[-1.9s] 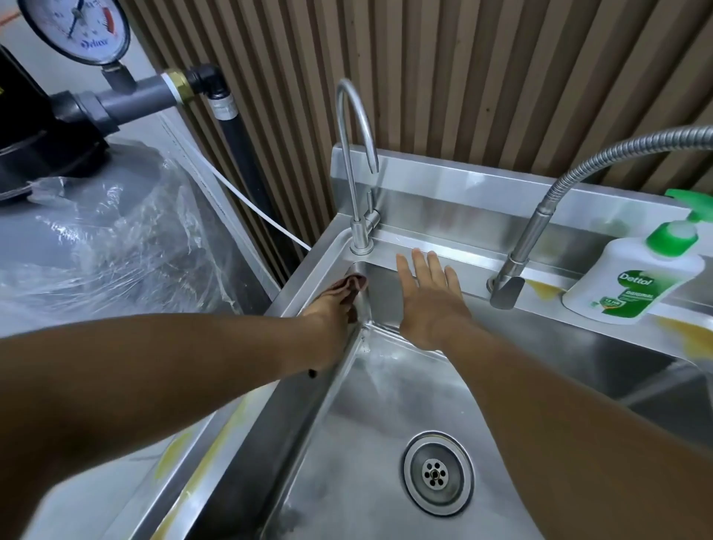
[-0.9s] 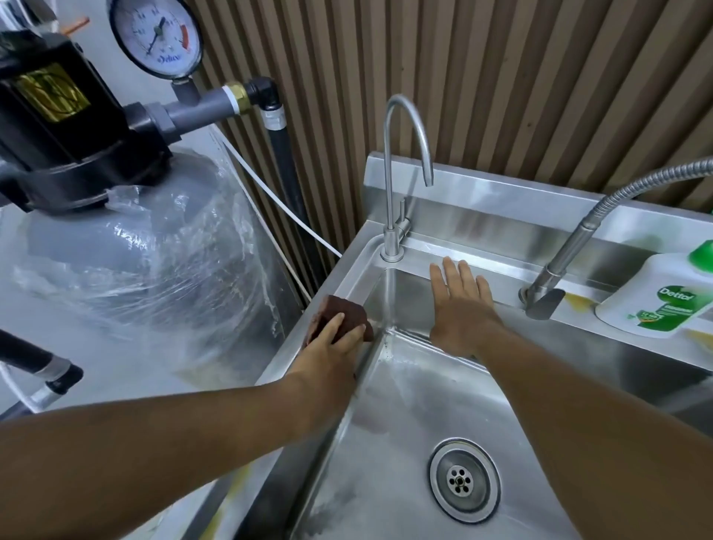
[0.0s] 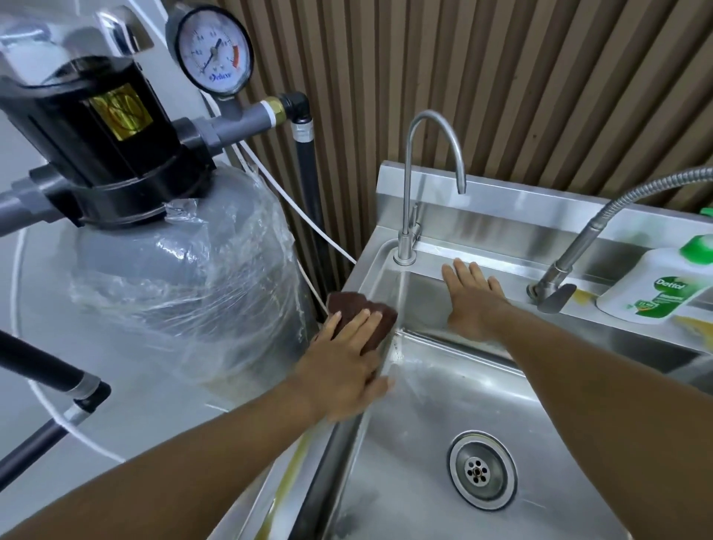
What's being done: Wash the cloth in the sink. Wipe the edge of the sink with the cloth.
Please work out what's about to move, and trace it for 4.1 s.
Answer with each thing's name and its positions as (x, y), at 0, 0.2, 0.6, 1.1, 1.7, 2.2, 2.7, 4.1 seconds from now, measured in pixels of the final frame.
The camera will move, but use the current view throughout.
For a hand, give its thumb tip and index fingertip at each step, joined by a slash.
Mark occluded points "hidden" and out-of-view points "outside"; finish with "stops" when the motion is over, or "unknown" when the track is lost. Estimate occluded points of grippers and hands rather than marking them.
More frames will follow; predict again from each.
brown cloth: (361, 316) (341, 359) (348, 360) (320, 417) (314, 416) (303, 435) (268, 498) outside
left hand: (391, 378)/(378, 357) (360, 427)/(358, 407) (352, 376)/(349, 328) (319, 457)/(321, 394) (319, 440)/(308, 377) (309, 463)/(302, 390) outside/(280, 440) outside
right hand: (459, 317)/(447, 264) (438, 315)/(438, 272) (357, 372)/(352, 347) (330, 460)/(324, 407) (311, 448)/(319, 386) (305, 468)/(311, 401) outside/(284, 462) outside

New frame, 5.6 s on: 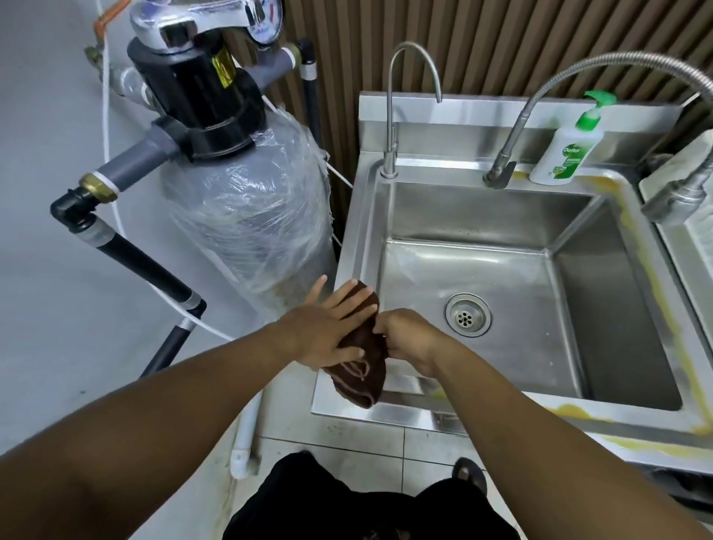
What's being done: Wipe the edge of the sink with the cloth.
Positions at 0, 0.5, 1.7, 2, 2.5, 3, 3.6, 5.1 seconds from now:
brown cloth: (361, 347) (364, 323) (354, 364) (358, 388) (339, 380) (372, 397) (469, 409) (371, 387)
left hand: (364, 346)/(373, 297) (360, 343)/(359, 301) (365, 425)/(350, 383) (374, 444)/(357, 405) (338, 424)/(329, 365) (386, 473)/(363, 388) (486, 491)/(466, 392) (368, 475)/(362, 385)
right hand: (379, 333)/(366, 337) (363, 303)/(350, 314) (353, 363)/(371, 376) (372, 403)/(371, 377) (340, 397)/(340, 350) (378, 425)/(374, 376) (471, 435)/(476, 400) (369, 417)/(384, 381)

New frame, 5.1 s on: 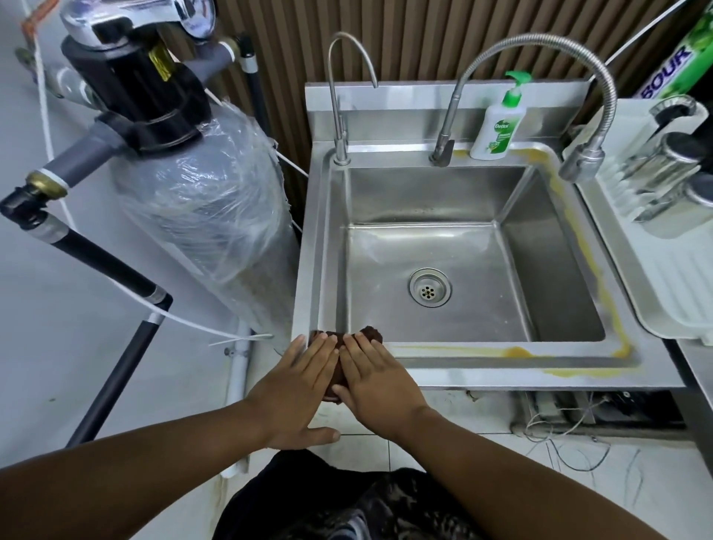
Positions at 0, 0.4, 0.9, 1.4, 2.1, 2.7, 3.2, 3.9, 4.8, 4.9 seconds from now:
brown cloth: (339, 356) (414, 357) (470, 361) (373, 361) (387, 369) (420, 360) (380, 356) (492, 356) (534, 359) (572, 361)
left hand: (342, 433)/(331, 356) (430, 427)/(405, 346) (482, 422)/(464, 340) (391, 423)/(365, 347) (412, 394)/(380, 360) (443, 401)/(417, 341) (370, 343)/(365, 324) (431, 317)/(425, 301) (438, 321)/(430, 309) (440, 320)/(432, 310)
right hand: (338, 381)/(351, 350) (417, 383)/(420, 350) (474, 384)/(473, 349) (375, 382)/(377, 344) (423, 388)/(428, 334) (436, 404)/(443, 322) (377, 377)/(380, 333) (445, 360)/(454, 345) (522, 376)/(524, 353) (563, 372)/(563, 351)

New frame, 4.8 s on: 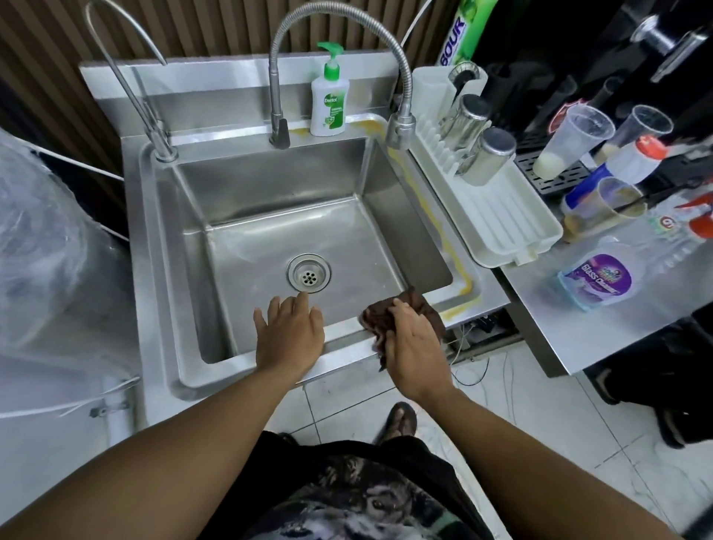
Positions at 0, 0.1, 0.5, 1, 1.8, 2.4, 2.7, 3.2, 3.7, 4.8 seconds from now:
brown cloth: (401, 316) (431, 307) (395, 315) (433, 310) (465, 286) (475, 282) (430, 299) (464, 286) (485, 276) (435, 298)
left hand: (311, 308)/(303, 297) (313, 306)/(306, 298) (356, 291)/(349, 285) (375, 281)/(365, 280) (381, 281)/(361, 275) (384, 278)/(361, 273) (386, 277)/(360, 271) (384, 276)/(360, 269) (384, 277)/(360, 269) (378, 276)/(359, 269)
right hand: (394, 336)/(393, 314) (425, 320)/(423, 301) (395, 351)/(387, 325) (402, 318)/(406, 324) (456, 303)/(464, 290) (468, 296)/(473, 284) (402, 321)/(408, 309) (437, 307)/(438, 297) (473, 297)/(473, 290) (440, 323)/(430, 306)

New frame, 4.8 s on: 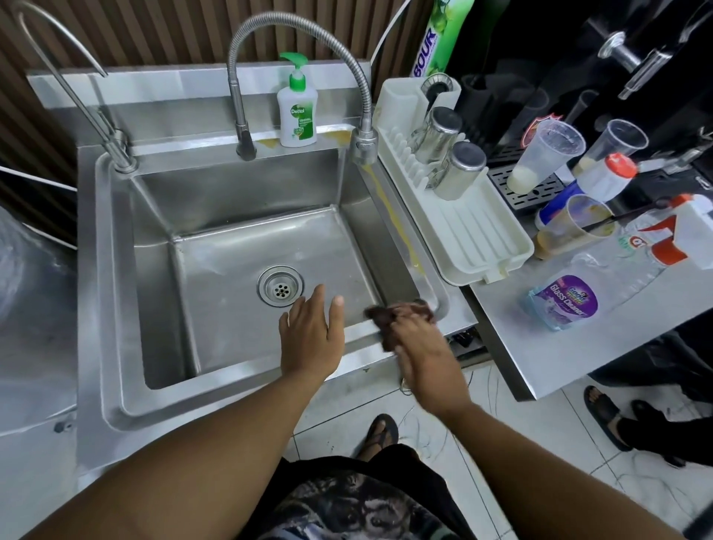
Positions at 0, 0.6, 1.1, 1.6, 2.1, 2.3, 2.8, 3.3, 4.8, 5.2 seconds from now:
brown cloth: (399, 320) (375, 328) (399, 309) (440, 299) (383, 314) (397, 315) (309, 348) (332, 340) (193, 405) (290, 379)
left hand: (335, 298)/(321, 288) (338, 299)/(321, 285) (340, 298)/(322, 284) (334, 300)/(322, 283) (244, 310)/(253, 296) (216, 336)/(218, 313) (214, 339)/(216, 312) (228, 341)/(222, 317) (180, 420)/(177, 381) (286, 372)/(272, 350)
right hand: (402, 346)/(394, 328) (372, 357)/(364, 339) (378, 340)/(379, 324) (416, 325)/(420, 315) (377, 335)/(374, 320) (376, 328)/(384, 314) (292, 384)/(306, 344) (301, 349)/(321, 324) (188, 404)/(210, 368) (287, 358)/(300, 341)

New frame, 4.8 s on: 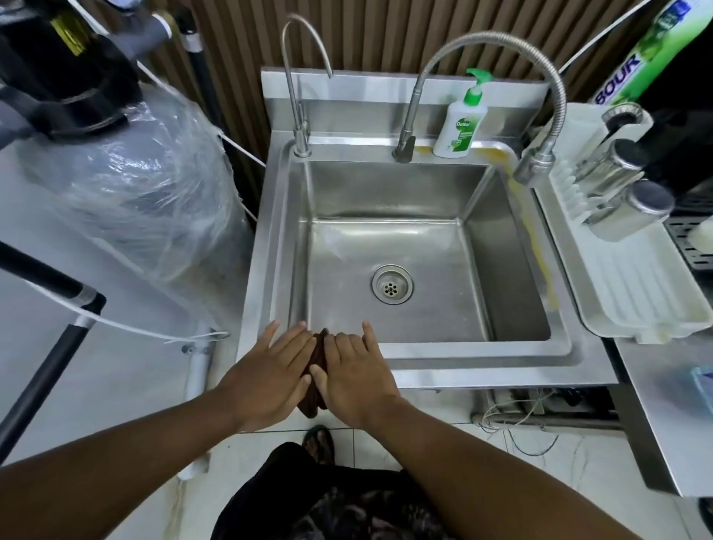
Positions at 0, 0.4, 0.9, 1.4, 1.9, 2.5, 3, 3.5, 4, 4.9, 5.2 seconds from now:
brown cloth: (317, 367) (402, 373) (516, 369) (565, 348) (558, 321) (551, 296) (546, 283) (545, 282) (529, 238) (533, 241) (527, 238)
flexible metal faucet with spray head: (507, 40) (507, 40) (507, 40) (507, 40) (507, 40) (507, 40) (493, 51) (452, 47) (439, 29) stops
left hand: (307, 376)/(307, 342) (401, 366)/(388, 342) (519, 364)/(496, 343) (562, 377)/(560, 339) (507, 281)/(504, 258) (549, 189)/(502, 163) (519, 189)/(503, 181) (434, 192)/(397, 174) (384, 160)/(404, 163) (431, 121)/(399, 110) (417, 102)/(404, 113)
right hand: (317, 365)/(334, 340) (409, 353)/(414, 341) (529, 348)/(520, 341) (570, 383)/(576, 363) (533, 337)/(560, 313) (550, 358)/(552, 337) (513, 303)/(543, 276) (534, 314)/(545, 274) (515, 265)/(529, 231) (501, 270)/(530, 228) (499, 280)/(521, 240)

